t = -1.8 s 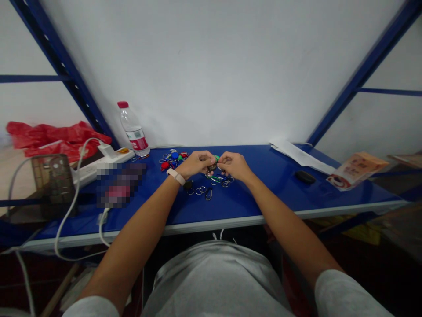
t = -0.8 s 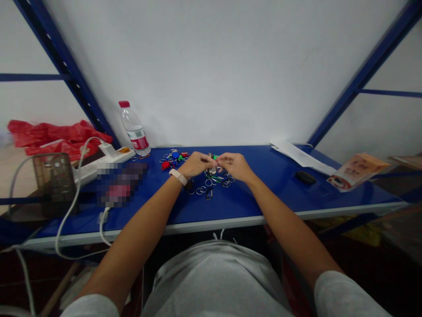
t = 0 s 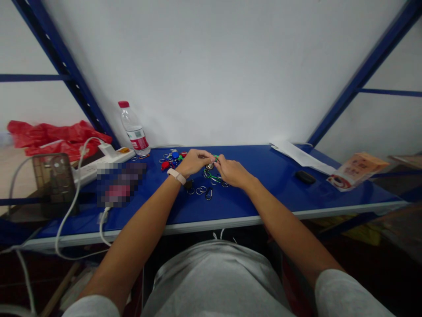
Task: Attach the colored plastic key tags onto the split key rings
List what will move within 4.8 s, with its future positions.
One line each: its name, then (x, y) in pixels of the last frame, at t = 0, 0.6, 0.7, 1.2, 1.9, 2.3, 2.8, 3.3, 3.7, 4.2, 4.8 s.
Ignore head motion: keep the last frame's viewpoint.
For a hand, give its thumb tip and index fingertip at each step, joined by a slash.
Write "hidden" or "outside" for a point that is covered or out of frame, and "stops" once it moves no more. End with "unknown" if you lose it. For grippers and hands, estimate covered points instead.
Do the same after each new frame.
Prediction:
metal key ring with clasp: (212, 163) (213, 162) (214, 162) (215, 161) (214, 160) (213, 160) (211, 158) (209, 155) (204, 153) (201, 150) (195, 146)
left hand: (215, 160)/(215, 161) (214, 159)/(213, 159) (214, 159)/(214, 159) (215, 159)/(214, 159) (215, 161)/(214, 154) (217, 168)/(216, 165) (214, 162)/(213, 156) (213, 159)/(212, 153) (211, 156)/(209, 151) (209, 153)/(206, 148) (202, 147)/(199, 144)
right hand: (214, 165)/(217, 163) (219, 159)/(221, 161) (219, 159)/(220, 162) (217, 160)/(219, 164) (219, 156)/(219, 161) (216, 159)/(218, 163) (220, 155)/(218, 162) (217, 164)/(218, 165) (219, 160)/(220, 161) stops

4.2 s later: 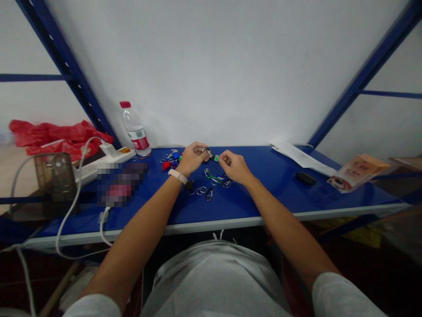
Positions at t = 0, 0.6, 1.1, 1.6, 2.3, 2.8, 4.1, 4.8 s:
green retractable key tag: (216, 158) (216, 158) (216, 158) (216, 158) (216, 158) (216, 158) (213, 165) (210, 168)
metal key ring with clasp: (202, 150) (196, 146) (193, 145) (186, 152) hidden hidden hidden hidden
left hand: (210, 153)/(207, 148) (203, 147)/(200, 144) (200, 147)/(196, 144) (188, 156)/(189, 152) (192, 158)/(191, 152) (199, 161)/(204, 159) (211, 169)/(212, 164) (212, 172)/(213, 168)
right hand: (219, 160)/(220, 162) (220, 160)/(222, 162) (221, 161)/(222, 163) (221, 162)/(220, 165) (220, 168)/(219, 161) (220, 167)/(217, 157) (221, 164)/(212, 161) (220, 168)/(213, 165)

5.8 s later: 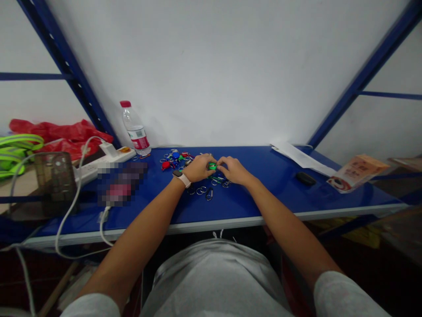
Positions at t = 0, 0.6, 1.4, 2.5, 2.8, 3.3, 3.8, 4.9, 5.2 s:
green retractable key tag: (212, 166) (213, 158) (212, 157) (211, 153) (211, 153) (211, 154) (210, 154) (213, 160) (213, 160)
left hand: (213, 170)/(217, 165) (215, 164)/(214, 157) (215, 162)/(214, 155) (214, 159)/(213, 151) (214, 158)/(213, 150) (215, 160)/(213, 152) (215, 160)/(213, 151) (217, 165)/(218, 157) (217, 164)/(218, 156)
right hand: (219, 167)/(216, 166) (219, 161)/(214, 155) (216, 161)/(212, 153) (215, 161)/(211, 158) (215, 162)/(211, 161) (217, 162)/(213, 148) (217, 163)/(213, 151) (219, 157)/(220, 160) (220, 156)/(220, 159)

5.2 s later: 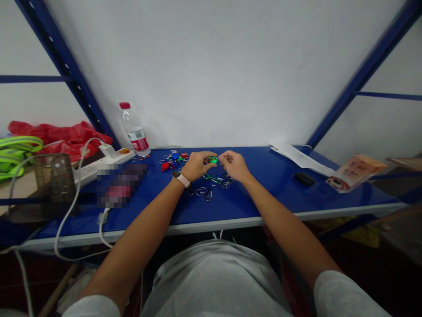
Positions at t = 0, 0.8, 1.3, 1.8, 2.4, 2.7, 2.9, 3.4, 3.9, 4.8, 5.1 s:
right hand: (219, 157)/(220, 160) (222, 154)/(223, 157) (225, 152)/(226, 155) (234, 146)/(235, 150) (233, 147)/(234, 151) (230, 148)/(231, 152) (230, 148)/(231, 153) (232, 148)/(233, 152) (219, 159)/(218, 161) (230, 149)/(230, 154) (229, 149)/(230, 155)

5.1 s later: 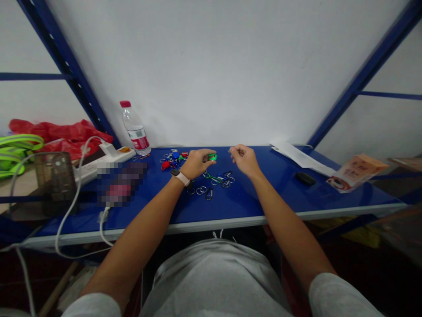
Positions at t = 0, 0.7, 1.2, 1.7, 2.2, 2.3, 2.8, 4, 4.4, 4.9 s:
right hand: (230, 149)/(230, 155) (236, 146)/(234, 151) (235, 147)/(234, 152) (220, 158)/(221, 163) (223, 155)/(225, 160) (224, 154)/(226, 159) (236, 147)/(235, 152) (221, 156)/(222, 162) (231, 148)/(231, 154) (257, 138)/(254, 143)

